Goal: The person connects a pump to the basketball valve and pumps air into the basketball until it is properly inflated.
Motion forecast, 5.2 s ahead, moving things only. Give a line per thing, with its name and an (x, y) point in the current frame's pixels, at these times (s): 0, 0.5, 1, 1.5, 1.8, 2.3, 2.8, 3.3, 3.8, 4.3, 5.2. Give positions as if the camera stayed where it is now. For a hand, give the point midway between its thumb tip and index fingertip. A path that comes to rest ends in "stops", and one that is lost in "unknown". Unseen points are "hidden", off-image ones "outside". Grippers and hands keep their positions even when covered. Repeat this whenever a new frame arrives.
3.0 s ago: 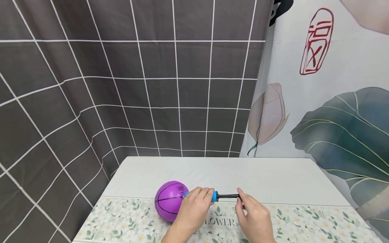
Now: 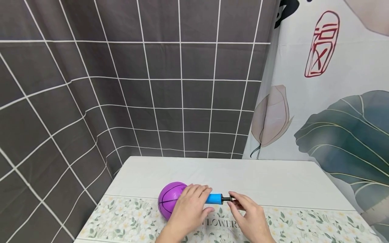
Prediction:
left hand: (215, 200) (200, 197) (192, 199) (191, 200) (191, 199) (191, 197) (193, 197) (195, 198) stops
right hand: (231, 199) (232, 199) (233, 198) (234, 197) (234, 197) (231, 199) (229, 199) (222, 200) (213, 201) (208, 202) (212, 200)

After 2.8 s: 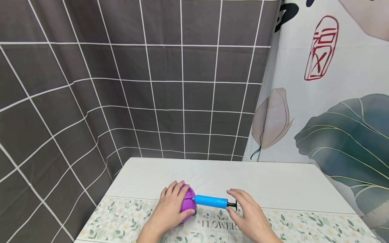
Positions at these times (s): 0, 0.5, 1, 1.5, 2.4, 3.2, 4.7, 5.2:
blue hand pump: (213, 201) (214, 202) (214, 203) (214, 203) (216, 201) (218, 202) (220, 203) (222, 205)
right hand: (229, 201) (222, 201) (213, 202) (208, 203) (212, 201) (215, 203) (218, 204) (220, 205)

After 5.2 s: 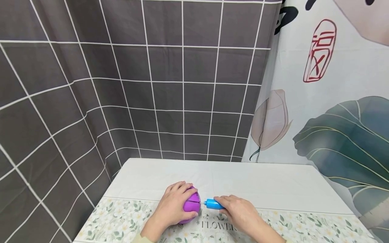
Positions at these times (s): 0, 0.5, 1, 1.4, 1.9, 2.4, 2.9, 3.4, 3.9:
blue hand pump: (222, 205) (239, 199) (245, 196) (249, 196) (252, 198) (250, 199) (251, 202) stops
right hand: (219, 206) (238, 199) (245, 196) (248, 195) (251, 196) (249, 199) (250, 202) stops

